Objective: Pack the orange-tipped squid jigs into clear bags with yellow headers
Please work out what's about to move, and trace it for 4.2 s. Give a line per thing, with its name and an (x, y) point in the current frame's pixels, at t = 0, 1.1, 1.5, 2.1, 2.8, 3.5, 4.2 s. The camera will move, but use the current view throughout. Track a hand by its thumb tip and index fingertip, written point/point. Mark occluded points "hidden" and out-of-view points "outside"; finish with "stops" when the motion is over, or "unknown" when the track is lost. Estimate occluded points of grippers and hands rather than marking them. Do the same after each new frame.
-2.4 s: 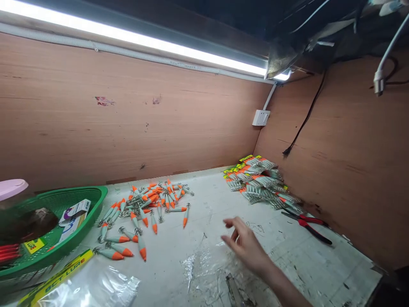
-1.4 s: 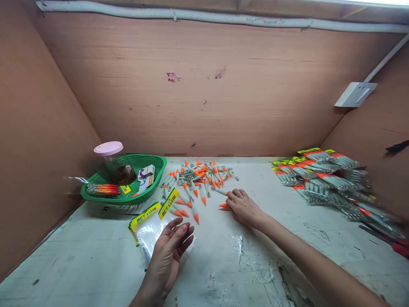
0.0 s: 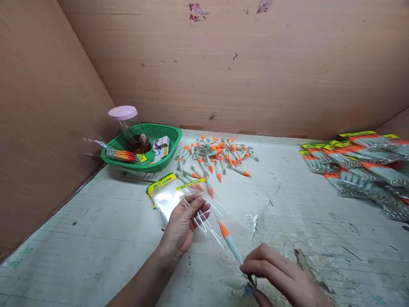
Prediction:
clear bag with yellow header: (202, 211) (213, 213) (208, 217) (208, 215) (199, 207) (178, 201) (184, 199)
orange-tipped squid jig: (231, 244) (212, 222) (204, 218) (202, 218) (194, 210) (173, 197) (180, 201)
orange-tipped squid jig: (240, 171) (240, 171) (238, 171) (246, 184) (255, 189) (226, 198) (237, 232)
left hand: (203, 199)/(198, 197) (209, 208)/(223, 204) (206, 203)/(210, 197) (207, 205)/(210, 198) (198, 201)/(201, 191) (173, 188)/(177, 178) (182, 192)/(185, 181)
right hand: (257, 283)/(240, 275) (254, 252)/(234, 243) (241, 171)/(243, 171) (252, 185)/(252, 186) (246, 184)/(246, 184) (236, 220)/(228, 213) outside/(251, 261)

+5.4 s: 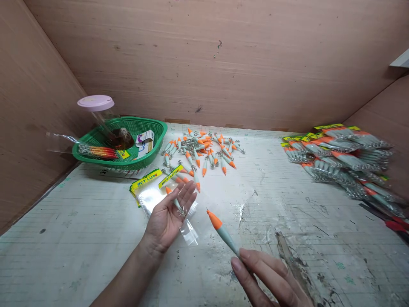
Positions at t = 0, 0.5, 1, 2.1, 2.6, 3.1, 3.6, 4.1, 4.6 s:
clear bag with yellow header: (179, 200) (179, 201) (192, 206) (194, 211) (194, 212) (196, 217) (205, 217) (217, 202) (217, 202)
orange-tipped squid jig: (175, 201) (175, 202) (187, 206) (190, 213) (190, 212) (192, 213) (220, 240) (234, 236) (234, 236)
orange-tipped squid jig: hidden (227, 249) (220, 232) (220, 224) (219, 227) (215, 232) (233, 242) (239, 254) (241, 256)
left hand: (179, 191)/(183, 181) (179, 191)/(184, 182) (190, 191)/(196, 187) (193, 195)/(200, 192) (195, 196)/(200, 192) (197, 198)/(200, 196) (213, 213)/(209, 205) (239, 257)/(241, 230) (239, 259)/(244, 254)

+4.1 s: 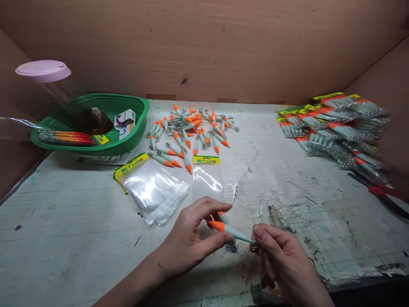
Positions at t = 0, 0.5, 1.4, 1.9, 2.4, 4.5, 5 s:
clear bag with yellow header: (208, 183) (208, 183) (208, 183) (208, 183) (208, 183) (205, 184) (191, 194)
orange-tipped squid jig: (231, 231) (233, 232) (235, 236) (230, 224) (109, 131) stops
left hand: (231, 236)/(233, 209) (231, 238)/(236, 232) (229, 241)/(239, 226) (226, 227)/(229, 215) (207, 217)/(218, 207) (204, 188)/(199, 184) (201, 190)/(197, 184)
right hand: (254, 226)/(257, 252) (244, 244)/(240, 240) (246, 248)/(246, 240) (246, 248)/(252, 222) (252, 212)/(250, 199) unknown

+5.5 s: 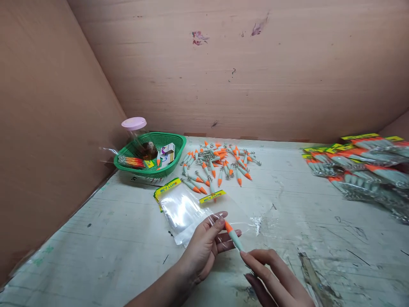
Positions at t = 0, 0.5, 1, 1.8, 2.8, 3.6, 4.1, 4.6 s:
clear bag with yellow header: (221, 223) (230, 229) (227, 225) (230, 231) (203, 210) (205, 211) (206, 211) (207, 213)
orange-tipped squid jig: (235, 238) (233, 232) (220, 228) (220, 236) (199, 210) (201, 210) (202, 211) (205, 213)
orange-tipped squid jig: (212, 188) (212, 188) (212, 188) (212, 188) (247, 208) (253, 229) (257, 243) (250, 250)
left hand: (224, 217)/(226, 214) (227, 221)/(235, 215) (222, 219)/(230, 212) (224, 219)/(238, 219) (200, 201)/(205, 192) (201, 201)/(207, 194) (203, 203)/(208, 194) (208, 203)/(213, 197)
right hand: (258, 273)/(242, 253) (257, 268)/(245, 252) (253, 283)/(233, 264) (210, 187)/(212, 185) (248, 226)/(243, 221) (267, 248)/(265, 242) (285, 286)/(272, 273) (285, 289)/(273, 274)

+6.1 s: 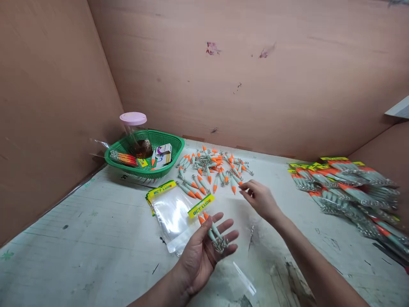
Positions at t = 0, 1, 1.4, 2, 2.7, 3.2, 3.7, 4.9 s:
clear bag with yellow header: (216, 232) (203, 223) (197, 218) (204, 222) (215, 230) (213, 230) (211, 228) (199, 219)
orange-tipped squid jig: (210, 232) (198, 221) (192, 216) (199, 221) (210, 231) (208, 232) (206, 230) (193, 219)
orange-tipped squid jig: (214, 229) (202, 217) (196, 211) (203, 218) (215, 228) (213, 228) (211, 227) (197, 215)
orange-tipped squid jig: (233, 185) (242, 234) (231, 231) (242, 258) (221, 224) (217, 225) (214, 223) (199, 210)
orange-tipped squid jig: hidden (235, 186) (235, 186) (235, 186) (235, 186) (235, 186) (234, 185) (244, 246)
left hand: (212, 216)/(220, 215) (202, 209)/(207, 203) (194, 205)/(201, 197) (205, 208)/(209, 205) (215, 219)/(222, 214) (216, 219)/(219, 214) (216, 219)/(216, 214) (199, 207)/(203, 199)
right hand: (241, 190)/(240, 192) (243, 216)/(240, 215) (239, 260)/(227, 246) (280, 301)/(264, 291) (248, 257)/(236, 235) (249, 249)/(242, 248) (230, 189)/(230, 185) (263, 246)/(257, 246)

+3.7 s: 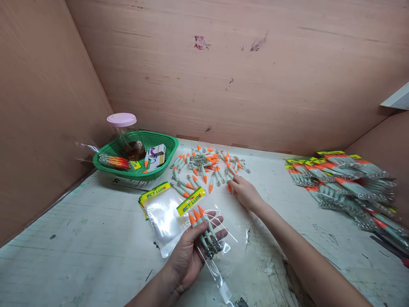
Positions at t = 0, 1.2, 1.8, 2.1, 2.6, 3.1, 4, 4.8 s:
clear bag with yellow header: (205, 230) (192, 222) (195, 225) (195, 224) (195, 223) (201, 227) (210, 239) (191, 220)
orange-tipped squid jig: (199, 233) (186, 222) (190, 224) (189, 224) (189, 223) (195, 228) (201, 238) (184, 220)
orange-tipped squid jig: (204, 229) (190, 218) (194, 221) (193, 220) (194, 220) (199, 224) (206, 234) (187, 215)
orange-tipped squid jig: (209, 224) (193, 212) (197, 214) (197, 214) (197, 215) (203, 219) (211, 229) (191, 210)
orange-tipped squid jig: (229, 183) (240, 246) (238, 241) (235, 245) (231, 243) (225, 236) (215, 224) (195, 206)
orange-tipped squid jig: hidden (236, 208) (236, 208) (236, 208) (236, 208) (236, 208) (236, 208) (223, 209)
left hand: (209, 221)/(211, 215) (192, 209)/(196, 200) (196, 212)/(199, 203) (195, 212)/(197, 201) (195, 212)/(198, 202) (201, 212)/(206, 208) (207, 219)/(215, 215) (188, 206)/(194, 199)
right hand: (226, 188)/(226, 184) (259, 245)/(253, 245) (257, 270)/(241, 257) (251, 274)/(238, 259) (244, 274)/(232, 266) unknown

